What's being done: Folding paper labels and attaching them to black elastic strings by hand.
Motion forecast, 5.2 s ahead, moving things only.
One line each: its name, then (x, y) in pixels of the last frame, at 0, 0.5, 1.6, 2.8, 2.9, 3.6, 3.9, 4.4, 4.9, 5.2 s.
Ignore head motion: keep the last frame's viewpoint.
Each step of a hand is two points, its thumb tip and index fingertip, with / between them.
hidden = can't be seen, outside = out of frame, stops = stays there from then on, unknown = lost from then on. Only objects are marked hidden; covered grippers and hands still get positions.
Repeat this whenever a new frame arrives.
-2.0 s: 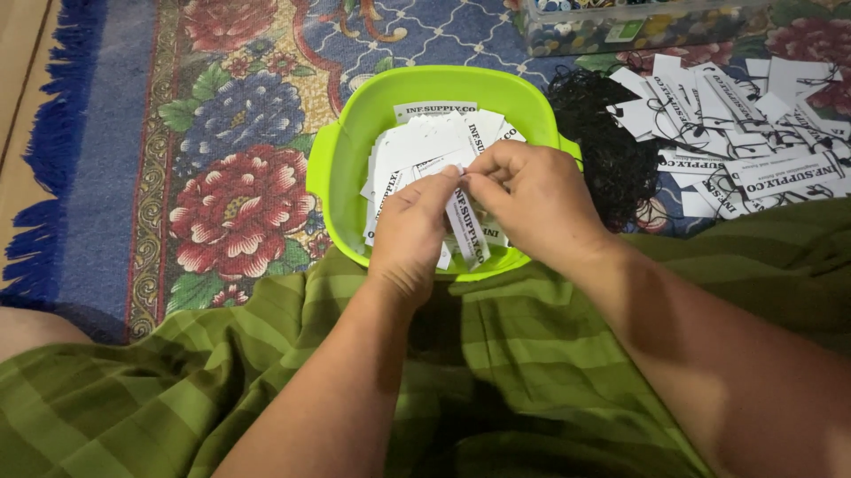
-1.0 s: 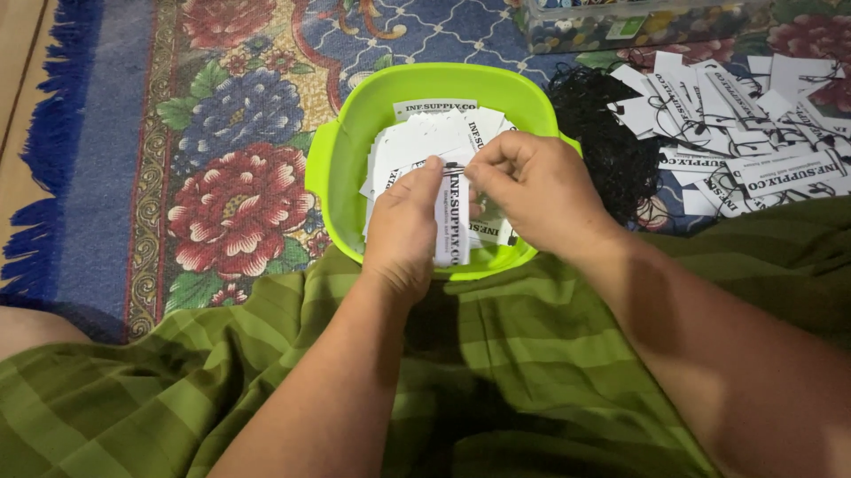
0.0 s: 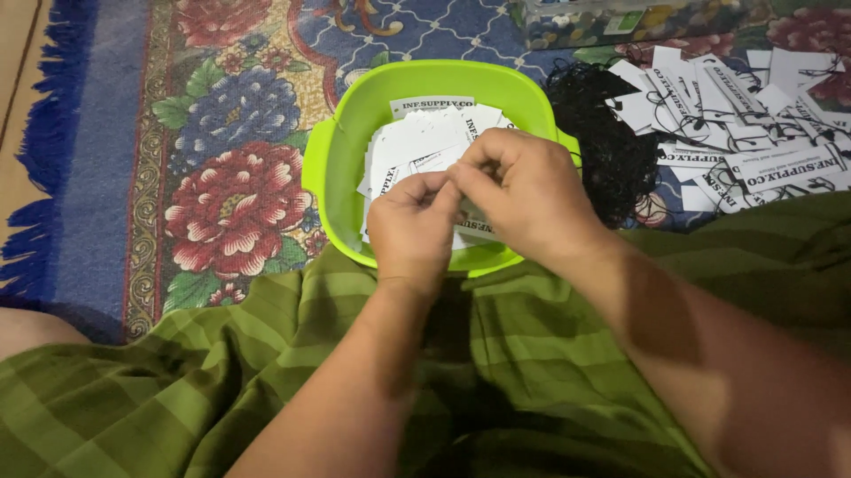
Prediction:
white printed paper label: (468, 208) hidden (550, 76) hidden hidden hidden hidden hidden hidden hidden
black elastic string: hidden hidden hidden hidden (493, 184) (506, 185) (492, 184) (470, 189) (446, 191) hidden
left hand: (452, 186)/(457, 181) (443, 165)/(439, 161) (454, 179)/(448, 165) (463, 195)/(462, 171) (482, 202)/(468, 165) (481, 199)/(482, 203) (454, 186)/(461, 184) (427, 177)/(435, 175) (393, 166)/(403, 167) (485, 197)/(491, 189)
right hand: (463, 177)/(465, 186) (452, 209)/(452, 209) (560, 119)/(566, 102) (544, 137)/(535, 115) (511, 169)/(493, 150) (568, 133)/(548, 122) (595, 111)/(590, 98) (535, 155)/(530, 150) (688, 85)/(673, 62) (523, 136)/(517, 100)

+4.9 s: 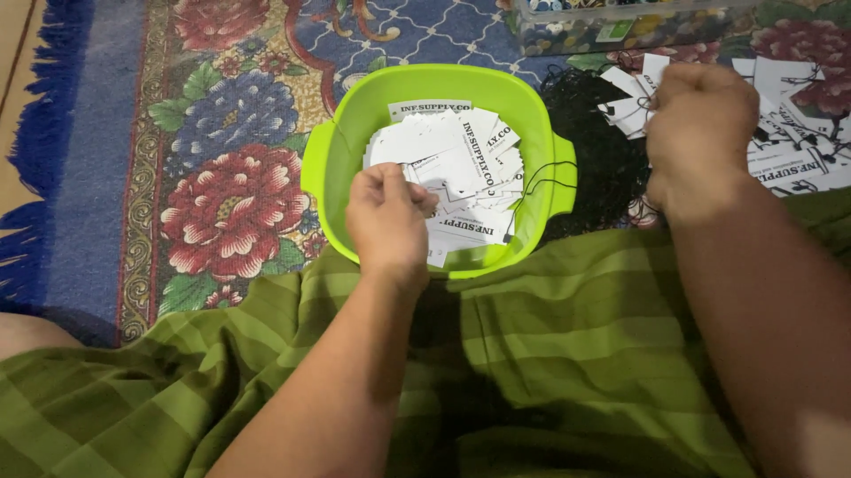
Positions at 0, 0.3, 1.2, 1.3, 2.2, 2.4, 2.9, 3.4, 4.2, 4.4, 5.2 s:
white printed paper label: hidden hidden hidden hidden (444, 214) (443, 220) (446, 233) (434, 200) (447, 225) (437, 220) (452, 230)
black elastic string: (443, 194) hidden hidden hidden (463, 210) (458, 214) (453, 215) (451, 202) (479, 183) (454, 187) (457, 193)
left hand: (391, 168)/(401, 170) (482, 200)/(487, 192) (433, 190)/(430, 200) (458, 202)/(459, 209) (417, 215)/(412, 209) (411, 223)/(407, 225) (419, 247)/(420, 244) (417, 202)/(428, 180) (447, 190)/(445, 179) (429, 189)/(433, 185) (435, 187)/(454, 197)
right hand: (677, 94)/(663, 71) (520, 140)/(513, 106) (561, 116)/(559, 97) (515, 173)/(493, 115) (485, 210)/(485, 221) (483, 205)/(489, 216) (474, 206)/(486, 214) (467, 204)/(472, 203) (469, 191)/(473, 188) (473, 191)/(469, 188) (477, 195)/(476, 199)

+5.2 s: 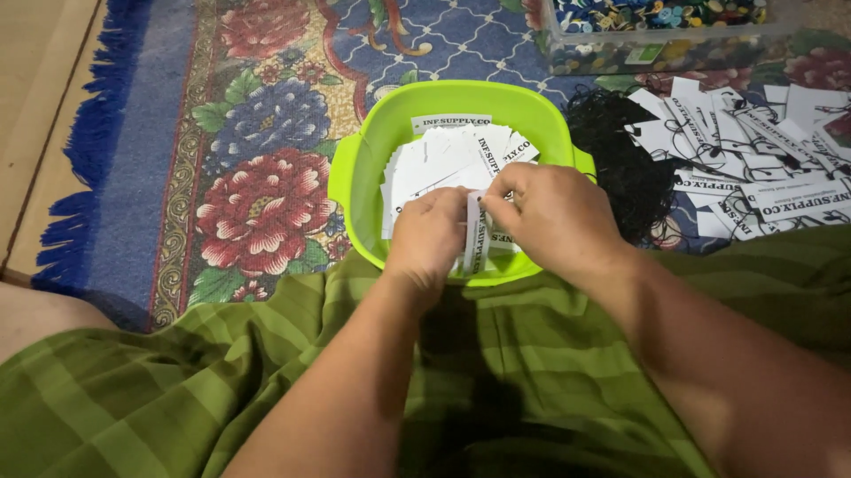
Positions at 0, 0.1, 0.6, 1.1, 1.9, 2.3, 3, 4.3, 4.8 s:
white printed paper label: (475, 234) (488, 237) (497, 225) (490, 229) (471, 237) (465, 231) (468, 233) (477, 238) (481, 224)
left hand: (460, 191)/(478, 202) (467, 194)/(482, 200) (467, 197)/(486, 190) (459, 197)/(470, 198) (467, 198)/(474, 198) (458, 189)/(462, 184) (463, 183)/(474, 194) (486, 186)/(488, 198) (457, 182)/(463, 184)
right hand: (501, 201)/(500, 204) (494, 205)/(498, 208) (490, 205)/(486, 199) (480, 212)/(470, 193) (519, 140)/(517, 147) (490, 199)/(484, 194) (488, 208)/(485, 212) (490, 209)/(487, 205) (492, 195)/(489, 199)

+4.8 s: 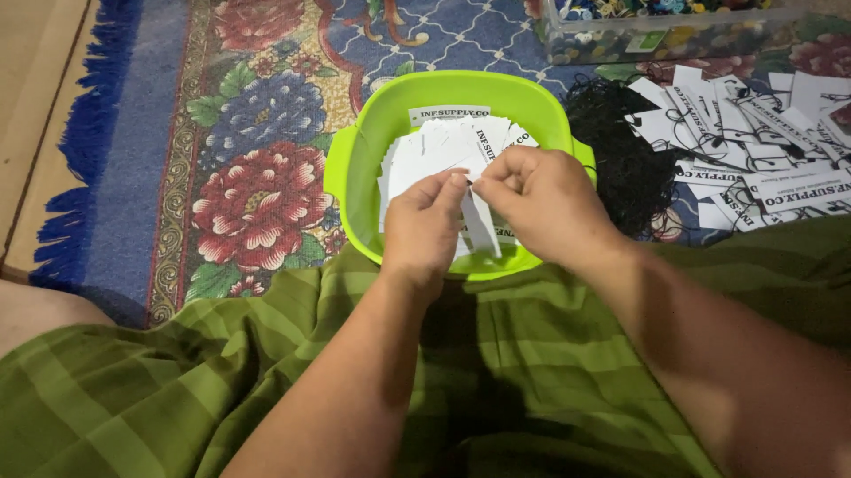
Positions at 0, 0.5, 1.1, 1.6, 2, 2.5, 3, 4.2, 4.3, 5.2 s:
white printed paper label: (480, 219) (484, 225) (467, 228) (476, 222) (481, 225) (488, 236) (506, 244) (610, 102) (691, 79) (731, 76)
black elastic string: (469, 183) (474, 184) (462, 184) (471, 174) (470, 176) (471, 188) (493, 201) hidden hidden hidden
left hand: (455, 177)/(462, 179) (461, 180)/(471, 179) (444, 168)/(451, 175) (452, 175)/(464, 187) (453, 178)/(459, 193) (454, 175)/(473, 189) (484, 194)/(490, 200) (464, 171)/(458, 168) (465, 184)/(467, 173) (484, 200)/(482, 179)
right hand: (490, 189)/(487, 193) (489, 197)/(485, 198) (473, 190)/(468, 193) (490, 187)/(485, 187) (490, 188)/(483, 189) (488, 198)/(477, 197) (498, 183)/(502, 185) (626, 105)/(612, 109) (697, 105)/(695, 96) (621, 105)/(628, 78)

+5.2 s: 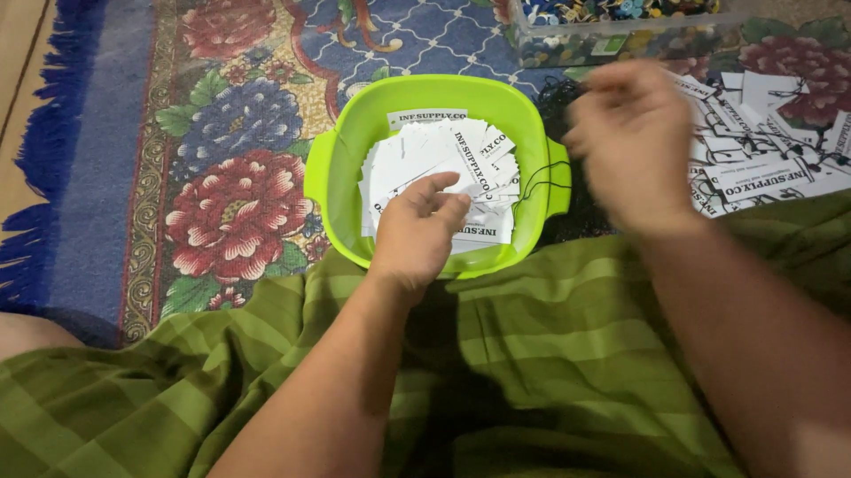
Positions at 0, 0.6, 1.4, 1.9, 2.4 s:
black elastic string: hidden (480, 196) (469, 213) (487, 185) (476, 200)
left hand: (460, 204)/(457, 183) (480, 215)/(481, 214) (469, 210)/(474, 215) (464, 235)/(454, 191) (428, 241)/(424, 240)
right hand: (586, 110)/(591, 84) (492, 189)/(470, 181) (454, 214)/(458, 197) (504, 187)/(496, 181) (495, 202)/(491, 202)

